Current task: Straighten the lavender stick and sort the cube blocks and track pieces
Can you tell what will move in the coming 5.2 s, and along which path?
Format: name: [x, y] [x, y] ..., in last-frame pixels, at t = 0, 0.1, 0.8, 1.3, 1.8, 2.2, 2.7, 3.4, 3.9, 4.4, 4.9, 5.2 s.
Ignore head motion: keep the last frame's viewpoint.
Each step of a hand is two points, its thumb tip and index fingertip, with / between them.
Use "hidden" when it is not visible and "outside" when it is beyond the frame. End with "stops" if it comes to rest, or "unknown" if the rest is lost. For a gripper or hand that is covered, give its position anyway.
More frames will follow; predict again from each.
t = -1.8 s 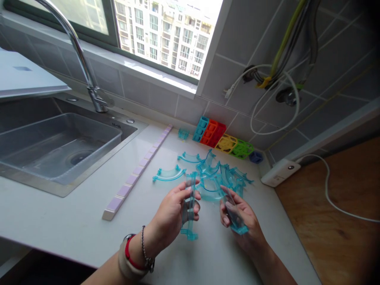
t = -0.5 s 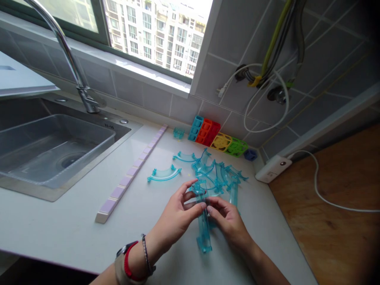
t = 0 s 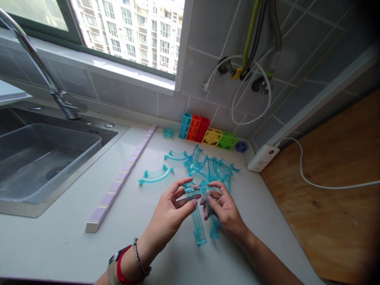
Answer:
straight clear blue track piece: [197, 217] [196, 216] [199, 221] [202, 232] [202, 238] [199, 239] [201, 239] [202, 236] [201, 236] [200, 219] [186, 228] [184, 231]
straight clear blue track piece: [210, 212] [213, 214] [213, 217] [213, 228] [215, 234] [211, 236] [212, 235] [213, 234] [211, 234] [210, 221] [219, 224] [208, 229]
left hand: [201, 199]/[194, 180] [199, 197]/[191, 180] [202, 197]/[197, 187] [201, 196]/[200, 189] [203, 203]/[202, 190] [204, 205]/[205, 191] [203, 203]/[204, 193] [200, 195]/[201, 192] [197, 192]/[198, 192] [206, 203]/[196, 189] [196, 191]/[196, 183] [191, 188]/[197, 186]
right hand: [208, 196]/[208, 188] [211, 195]/[207, 190] [207, 200]/[199, 195] [202, 211]/[200, 196] [203, 212]/[199, 192] [200, 219]/[199, 193] [201, 216]/[199, 193] [205, 207]/[199, 191] [203, 212]/[199, 194] [205, 207]/[208, 185] [215, 203]/[209, 184] [209, 225]/[204, 192]

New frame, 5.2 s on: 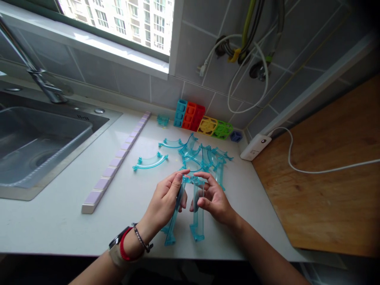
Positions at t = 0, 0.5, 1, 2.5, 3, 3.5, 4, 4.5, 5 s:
straight clear blue track piece: [176, 211] [179, 214] [193, 194] [196, 192] [193, 190] [182, 181] [173, 188] [157, 182] [171, 155]
straight clear blue track piece: [198, 209] [192, 214] [201, 196] [205, 193] [201, 192] [189, 181] [179, 188] [165, 181] [177, 153]
left hand: [183, 172]/[190, 171] [189, 178]/[195, 176] [192, 183]/[195, 178] [203, 190]/[202, 177] [198, 187]/[198, 174] [184, 174]/[190, 174] [170, 179]/[174, 165] [152, 173]/[156, 160] [177, 215]/[180, 196]
right hand: [199, 205]/[196, 177] [193, 209]/[196, 182] [203, 186]/[212, 170] [213, 184]/[196, 175] [210, 185]/[197, 174] [205, 182]/[199, 173] [196, 191]/[194, 181] [167, 200]/[147, 177] [183, 159]/[175, 144]

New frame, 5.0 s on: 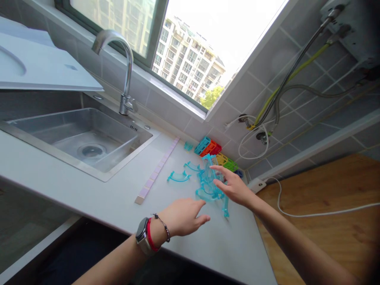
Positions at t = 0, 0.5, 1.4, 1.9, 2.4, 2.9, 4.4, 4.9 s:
straight clear blue track piece: [206, 176] [193, 195] [198, 221] [207, 220] [256, 229] [250, 215] [256, 216] [256, 216]
straight clear blue track piece: [211, 176] [198, 193] [202, 216] [213, 217] [262, 226] [256, 214] [262, 218] [262, 218]
left hand: [210, 217]/[207, 207] [210, 240]/[197, 232] [189, 220]/[201, 205] [206, 221]/[212, 213] [209, 201]/[207, 196] [206, 207]/[204, 203] [233, 227]/[232, 219] [221, 209]/[223, 195]
right hand: [216, 181]/[210, 169] [199, 201]/[191, 190] [226, 185]/[223, 180] [211, 234]/[207, 214] [260, 228]/[266, 230] [253, 216]/[261, 217] [223, 194]/[223, 190] [224, 195]/[222, 192]

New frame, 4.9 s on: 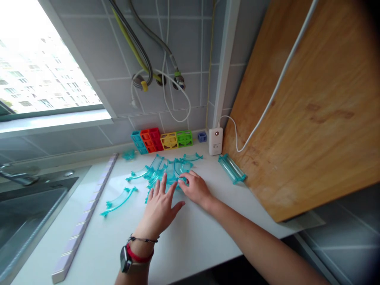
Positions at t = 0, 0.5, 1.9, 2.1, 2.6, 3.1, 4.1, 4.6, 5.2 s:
curved clear blue track piece: [156, 192] [159, 193] [112, 219] [113, 218] [106, 225] [123, 213] [70, 261] [90, 243] [100, 242]
curved clear blue track piece: [119, 203] [119, 203] [119, 203] [119, 203] [119, 203] [123, 201] [130, 197] [122, 205] [125, 211]
left hand: [181, 200]/[178, 182] [182, 201]/[184, 189] [80, 218]/[105, 206] [69, 220]/[113, 207] [46, 232]/[106, 215] [107, 195]/[127, 197] [40, 225]/[47, 234] [48, 224]/[70, 217] [70, 218]/[88, 210]
right hand: [180, 181]/[179, 178] [183, 178]/[180, 180] [190, 178]/[184, 174] [181, 190]/[177, 175] [189, 186]/[183, 181] [180, 186]/[175, 184] [124, 216]/[117, 207] [112, 208]/[120, 206] [113, 211]/[123, 204]

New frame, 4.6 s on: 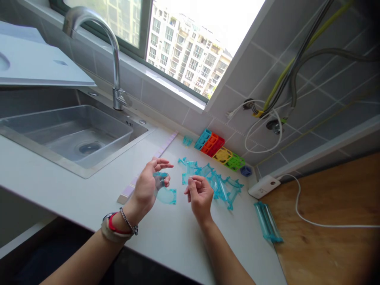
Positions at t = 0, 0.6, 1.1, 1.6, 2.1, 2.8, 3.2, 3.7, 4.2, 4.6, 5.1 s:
curved clear blue track piece: [164, 192] [167, 196] [164, 210] [166, 207] [172, 194] [181, 181] [182, 181] [182, 182] [182, 183] [184, 184] [179, 175]
curved clear blue track piece: [188, 180] [186, 187] [180, 202] [175, 203] [178, 194] [185, 180] [186, 179] [186, 180] [186, 181] [187, 183] [183, 175]
left hand: [159, 159]/[167, 163] [167, 164]/[173, 167] [172, 166]/[178, 172] [166, 162]/[173, 170] [174, 166]/[177, 170] [186, 174]/[184, 167] [186, 175]/[188, 169] [186, 175]/[187, 169] [186, 174]/[186, 171] [183, 171]/[183, 173] [176, 168]/[172, 164]
right hand: [190, 180]/[189, 180] [188, 182]/[191, 181] [187, 186]/[183, 190] [178, 197]/[170, 207] [186, 189]/[177, 194] [193, 179]/[190, 172] [193, 179]/[190, 170] [192, 179]/[188, 171] [192, 180]/[189, 172] [194, 179]/[189, 173] [190, 182]/[187, 174]

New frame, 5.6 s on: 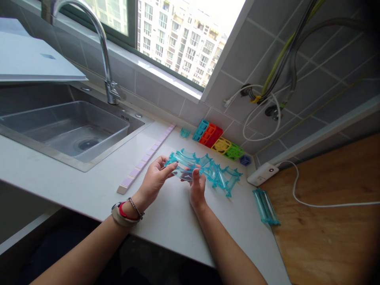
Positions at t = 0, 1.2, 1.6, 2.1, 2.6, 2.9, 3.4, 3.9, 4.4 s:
curved clear blue track piece: [181, 165] [178, 171] [223, 204] [253, 199] [252, 195] [256, 203] stops
curved clear blue track piece: [185, 164] [181, 170] [226, 200] [257, 196] [256, 193] [261, 201] stops
left hand: [178, 163]/[173, 163] [177, 158]/[174, 156] [161, 150]/[175, 155] [160, 152]/[177, 162] [164, 155]/[176, 163] [184, 166]/[186, 172] [207, 182]/[206, 183] [226, 235]/[224, 213] [221, 269]/[233, 252]
right hand: [197, 169]/[190, 167] [169, 179]/[182, 162] [228, 207]/[234, 194] [253, 199]/[258, 208] [251, 193]/[256, 194] [228, 182]/[227, 186] [217, 185]/[215, 190] [216, 185]/[213, 190] [206, 191]/[203, 195]

